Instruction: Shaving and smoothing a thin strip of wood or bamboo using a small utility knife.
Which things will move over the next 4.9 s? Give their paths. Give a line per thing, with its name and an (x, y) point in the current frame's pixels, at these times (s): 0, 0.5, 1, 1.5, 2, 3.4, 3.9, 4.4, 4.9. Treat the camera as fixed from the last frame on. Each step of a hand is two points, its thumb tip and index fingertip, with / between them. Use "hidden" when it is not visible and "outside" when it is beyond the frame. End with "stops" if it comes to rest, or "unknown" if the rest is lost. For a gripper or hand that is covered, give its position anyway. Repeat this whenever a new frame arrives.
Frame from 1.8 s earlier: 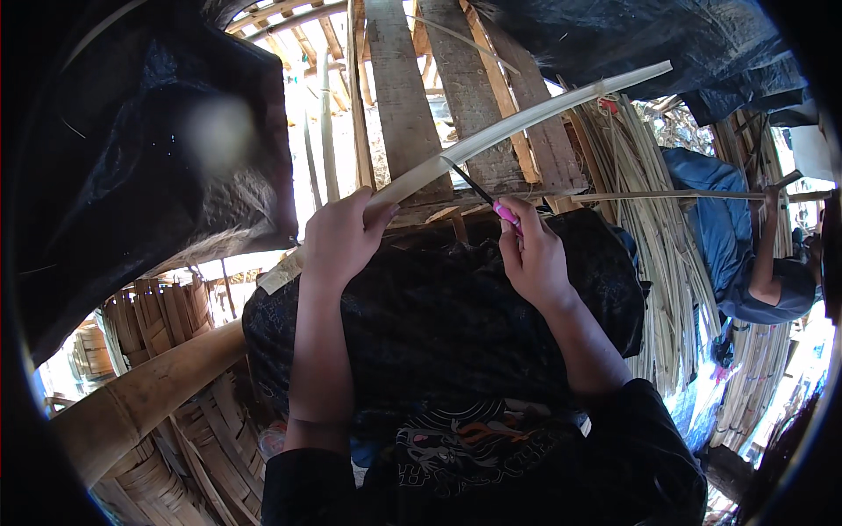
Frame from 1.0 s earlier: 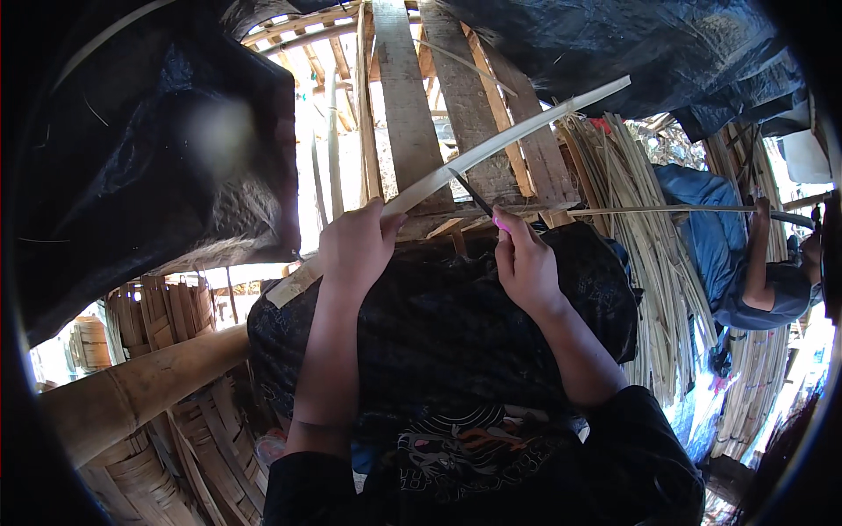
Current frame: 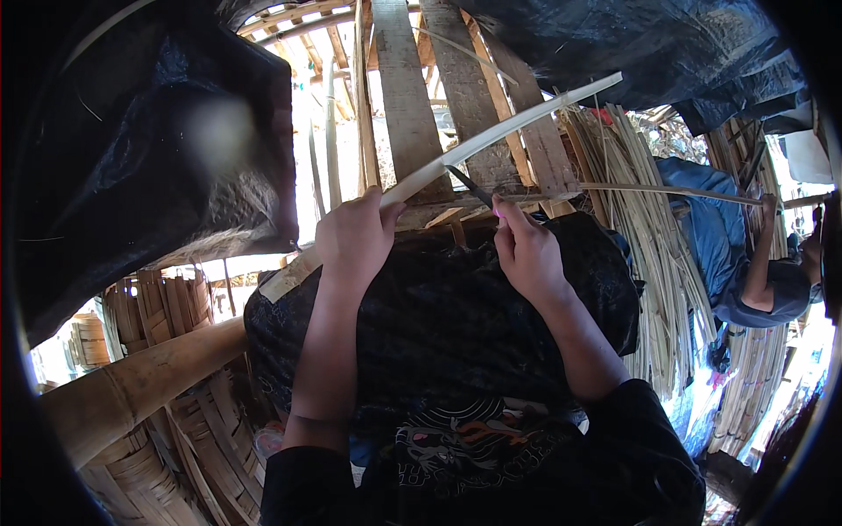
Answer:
small pink-handled knife: (482, 195) (487, 195) (481, 192) (479, 198) (495, 194) (461, 197) (426, 197) (445, 177) (457, 168)
right hand: (502, 227)/(496, 198) (505, 226)/(503, 200) (503, 224)/(497, 193) (501, 230)/(497, 198) (510, 223)/(510, 212) (472, 215)/(479, 215) (450, 214)/(461, 220) (458, 196)/(471, 208) (461, 193)/(476, 207)

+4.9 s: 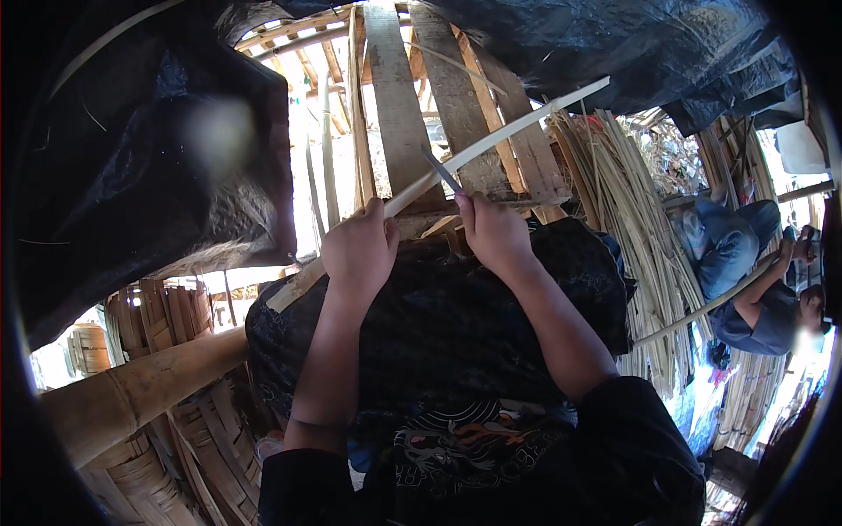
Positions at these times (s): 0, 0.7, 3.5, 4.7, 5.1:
long pale bamboo strip: (437, 175) (439, 174) hidden (604, 195) (555, 207)
small pink-handled knife: (449, 179) (611, 212) hidden hidden hidden
machete with dark curved handle: hidden hidden (708, 231) (619, 311) (624, 300)
right hand: (453, 204)/(469, 216) (614, 225)/(622, 234) (716, 224)/(712, 224) (646, 301)/(634, 307) (645, 304)/(636, 305)

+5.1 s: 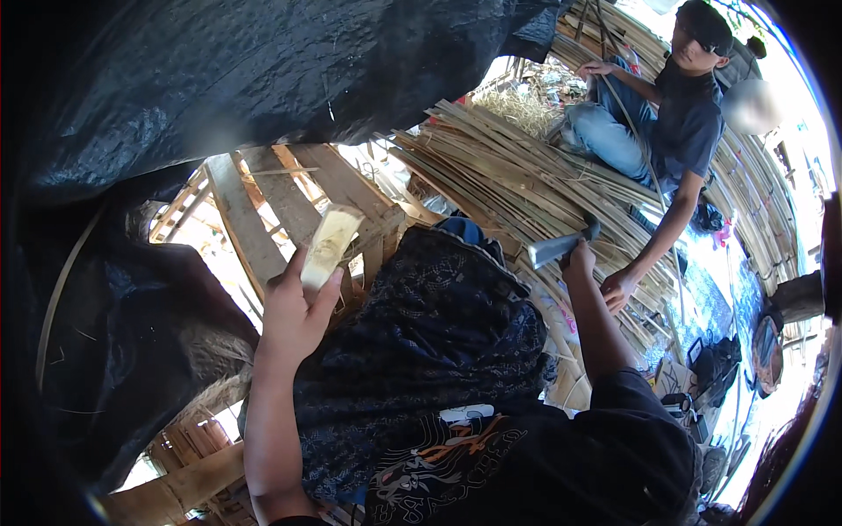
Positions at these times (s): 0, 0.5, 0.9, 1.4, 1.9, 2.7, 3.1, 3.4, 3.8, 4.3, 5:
long pale bamboo strip: (328, 250) (338, 275) (343, 203) (166, 324) (207, 307) (243, 313) outside (368, 135) (287, 335) (285, 348) (280, 356)
machete with dark curved handle: (558, 246) (506, 207) (511, 206) (509, 205) (506, 207) (503, 199) (496, 201) (510, 189) (452, 166) (369, 152) (384, 197)
left hand: (336, 275)/(318, 254) (337, 294)/(316, 268) (344, 239)/(309, 211) outside (379, 96)/(350, 93) (477, 50)/(451, 32) outside/(423, 6) (376, 151)/(342, 143) (351, 227)/(334, 210) (365, 223)/(347, 207) (359, 225)/(343, 212)
right hand: (581, 234)/(573, 241) (525, 208)/(518, 214) (559, 227)/(554, 208) (553, 218)/(553, 206) (545, 224)/(546, 210) (525, 234)/(531, 226) (516, 244)/(523, 228) (528, 234)/(532, 229) (489, 224)/(494, 212) (417, 188)/(426, 164) (417, 215)/(435, 211)

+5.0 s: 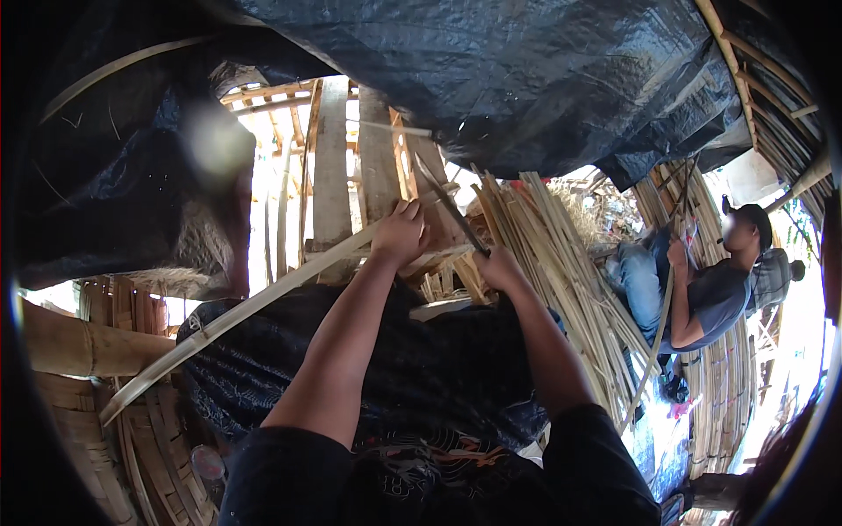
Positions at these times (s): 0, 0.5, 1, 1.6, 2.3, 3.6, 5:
left hand: (427, 226)/(420, 206) (429, 225)/(422, 204) (430, 226)/(423, 208) (432, 225)/(422, 207) (434, 229)/(422, 203) (437, 233)/(416, 202) (443, 241)/(424, 206)

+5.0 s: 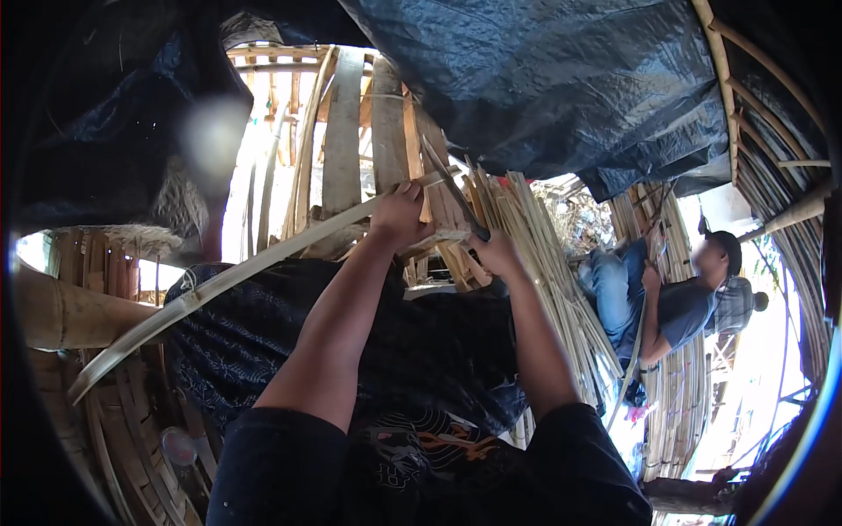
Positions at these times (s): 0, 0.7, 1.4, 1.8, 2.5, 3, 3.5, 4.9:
machete with dark curved handle: (458, 197) (451, 197) (568, 124) (465, 195) (495, 143) (500, 150) (502, 150) (465, 199)
right hand: (467, 240)/(477, 247) (461, 235)/(473, 248) (544, 162)/(539, 182) (471, 234)/(476, 249) (483, 199)/(491, 221) (497, 197)/(503, 214) (496, 196)/(501, 221) (469, 232)/(479, 240)

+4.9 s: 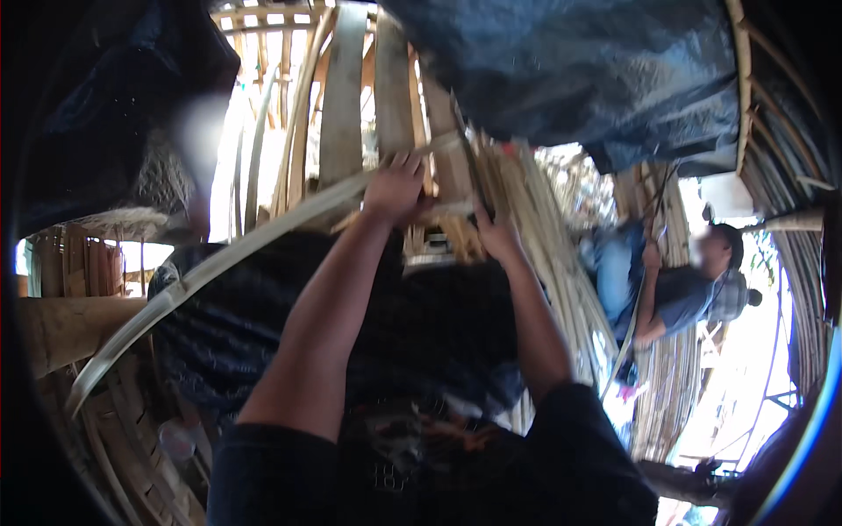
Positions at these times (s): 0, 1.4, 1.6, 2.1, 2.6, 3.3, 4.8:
long pale bamboo strip: (261, 235) (268, 229) (263, 236) (263, 234) (262, 237) (259, 215) (257, 210)
machete with dark curved handle: (471, 168) (495, 163) (488, 154) (470, 164) (465, 168) (509, 160) (503, 126)
left hand: (426, 204)/(415, 173) (438, 196)/(427, 171) (424, 201)/(415, 176) (423, 197)/(413, 174) (419, 179)/(415, 166) (400, 153)/(400, 147) (380, 154)/(386, 144)
right hand: (474, 204)/(484, 212) (503, 194)/(504, 204) (511, 183)/(507, 209) (485, 190)/(486, 219) (478, 201)/(486, 220) (485, 134)/(492, 164) (497, 192)/(495, 200)

